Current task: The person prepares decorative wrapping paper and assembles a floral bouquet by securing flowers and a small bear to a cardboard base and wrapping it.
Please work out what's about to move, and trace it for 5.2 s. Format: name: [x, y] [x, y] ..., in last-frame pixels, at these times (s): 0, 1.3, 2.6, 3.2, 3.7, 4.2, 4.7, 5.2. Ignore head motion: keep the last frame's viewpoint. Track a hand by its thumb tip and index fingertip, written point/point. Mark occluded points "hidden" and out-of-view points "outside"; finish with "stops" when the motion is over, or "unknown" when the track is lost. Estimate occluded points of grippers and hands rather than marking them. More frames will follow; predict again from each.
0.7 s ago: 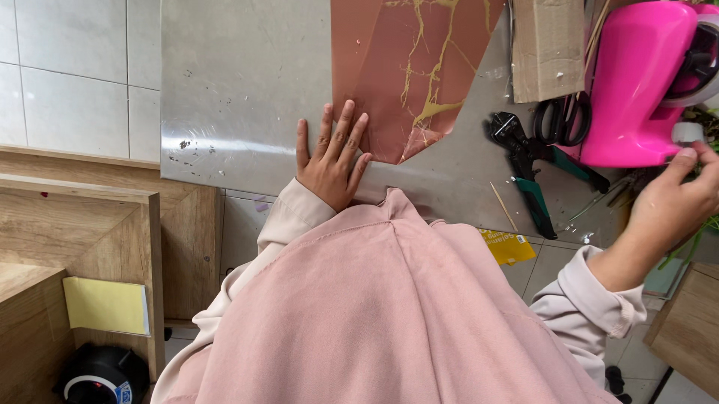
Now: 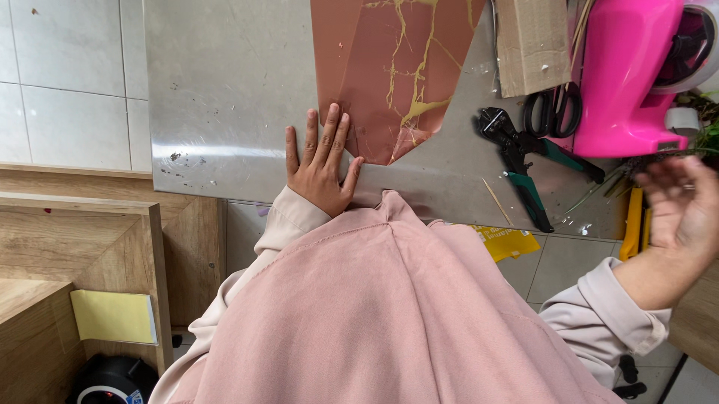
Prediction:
pink wrapping paper with gold veins: [391, 70] [391, 70] [391, 70] [391, 70] [391, 70] [404, 85] outside outside
teddy bear and flower bouquet on cardboard base: [532, 45] [532, 45] [539, 30] [420, 123] [415, 119] [410, 101] [421, 94] [468, 76]
left hand: [360, 155]/[346, 116] [362, 158]/[346, 115] [379, 152]/[362, 139] [383, 138]/[366, 144] [435, 130]/[350, 107] [416, 127]/[345, 110] [424, 160]/[356, 121] [450, 174]/[387, 106]
right hand: [684, 163]/[677, 163] [357, 145]/[375, 143] [527, 49]/outside [427, 190]/[438, 148] [412, 196]/[427, 152] [437, 96]/[450, 93] [425, 174]/[450, 136] [442, 181]/[478, 140]

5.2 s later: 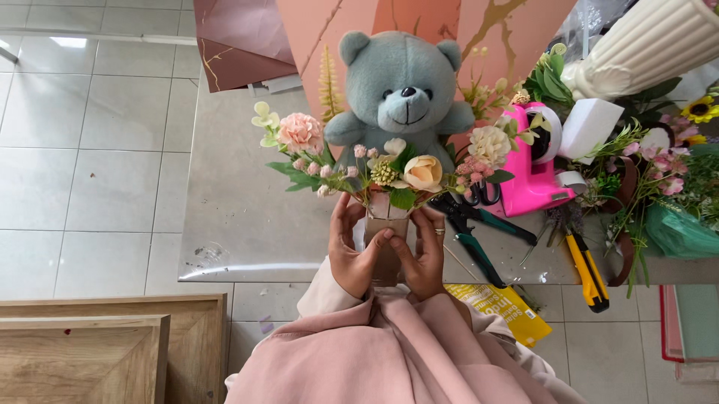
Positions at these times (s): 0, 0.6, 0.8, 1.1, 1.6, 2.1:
pink wrapping paper with gold veins: [433, 28] [441, 26] [451, 31] [464, 24] [481, 14] [409, 57]
teddy bear and flower bouquet on cardboard base: [393, 168] [396, 176] [402, 182] [409, 173] [417, 166] [389, 164]
left hand: [394, 232]/[343, 193] [390, 229]/[364, 205] [393, 228]/[366, 203] [397, 221]/[371, 205] [400, 218]/[375, 202] [389, 222]/[366, 205]

